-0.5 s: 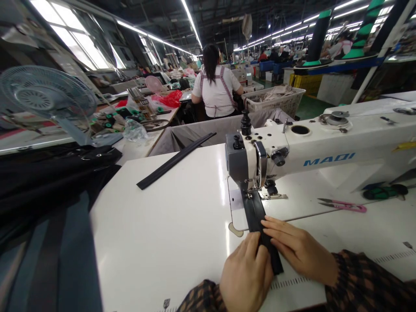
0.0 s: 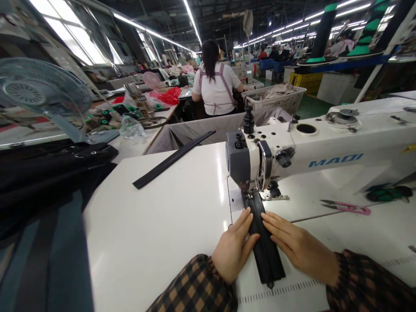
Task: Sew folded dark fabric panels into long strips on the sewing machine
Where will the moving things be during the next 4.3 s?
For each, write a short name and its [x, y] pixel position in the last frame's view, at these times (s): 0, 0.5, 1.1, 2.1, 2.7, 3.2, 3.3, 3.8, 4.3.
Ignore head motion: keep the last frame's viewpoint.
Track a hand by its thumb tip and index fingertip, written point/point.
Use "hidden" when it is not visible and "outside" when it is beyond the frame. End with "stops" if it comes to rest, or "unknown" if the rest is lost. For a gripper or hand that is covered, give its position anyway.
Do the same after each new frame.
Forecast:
black folded fabric strip: [262, 236] [263, 236] [258, 218] [257, 211] [255, 210] [257, 213] [257, 212] [254, 205] [253, 205]
left hand: [254, 237]/[257, 217] [257, 236]/[260, 218] [253, 227]/[257, 212] [258, 247]/[264, 247] [258, 254]/[265, 254] [258, 230]/[258, 215] [256, 229]/[258, 215] [248, 231]/[256, 226] [250, 227]/[257, 222]
right hand: [276, 238]/[260, 223] [274, 240]/[257, 223] [267, 223]/[256, 214] [278, 248]/[269, 249] [276, 248]/[266, 247] [274, 249]/[263, 249] [273, 245]/[263, 246] [265, 226]/[259, 228] [269, 221]/[258, 221]

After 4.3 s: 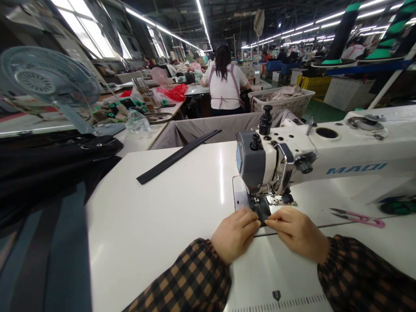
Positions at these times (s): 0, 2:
black folded fabric strip: [261, 208] [234, 164]
left hand: [257, 231]/[264, 226] [226, 168]/[226, 169]

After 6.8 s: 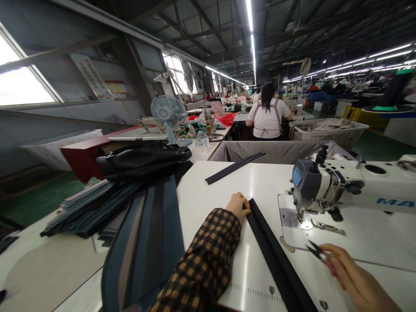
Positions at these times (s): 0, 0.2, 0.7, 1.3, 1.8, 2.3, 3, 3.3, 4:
black folded fabric strip: [276, 258] [274, 253] [268, 247] [272, 251] [261, 234] [258, 279] [276, 283] [281, 284] [288, 285]
pink thread snips: [324, 258] [279, 229] [257, 211] [281, 222] [280, 299] [314, 291] [307, 217] [289, 236] [304, 243]
left hand: [253, 207]/[251, 204] [254, 206]/[252, 205] [249, 207]/[249, 208] [228, 202]/[227, 192] [254, 215]/[255, 205] [250, 243]/[257, 232] [273, 256]/[275, 243] [280, 258]/[281, 239] [287, 262]/[288, 242]
right hand: [335, 262]/[327, 249] [279, 234]/[280, 235] [259, 212]/[264, 214] [276, 228]/[283, 228] [291, 289]/[271, 261] [304, 307]/[292, 278] [299, 231]/[298, 236] [289, 245]/[294, 243] [300, 251]/[304, 247]

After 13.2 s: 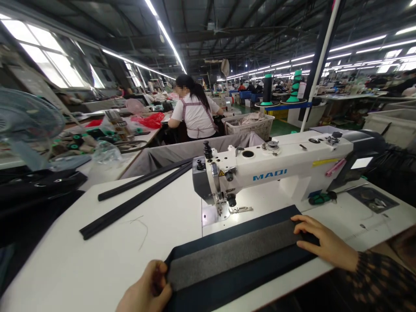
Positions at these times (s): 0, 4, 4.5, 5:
dark teal fabric panel with gray stripe: [235, 253] [244, 258] [245, 270] outside
left hand: [167, 281]/[165, 270] [177, 258]/[182, 250] [165, 293]/[177, 273] [197, 287]/[211, 270]
right hand: [301, 243]/[297, 236] [292, 239]/[272, 223] [300, 261]/[286, 258] outside

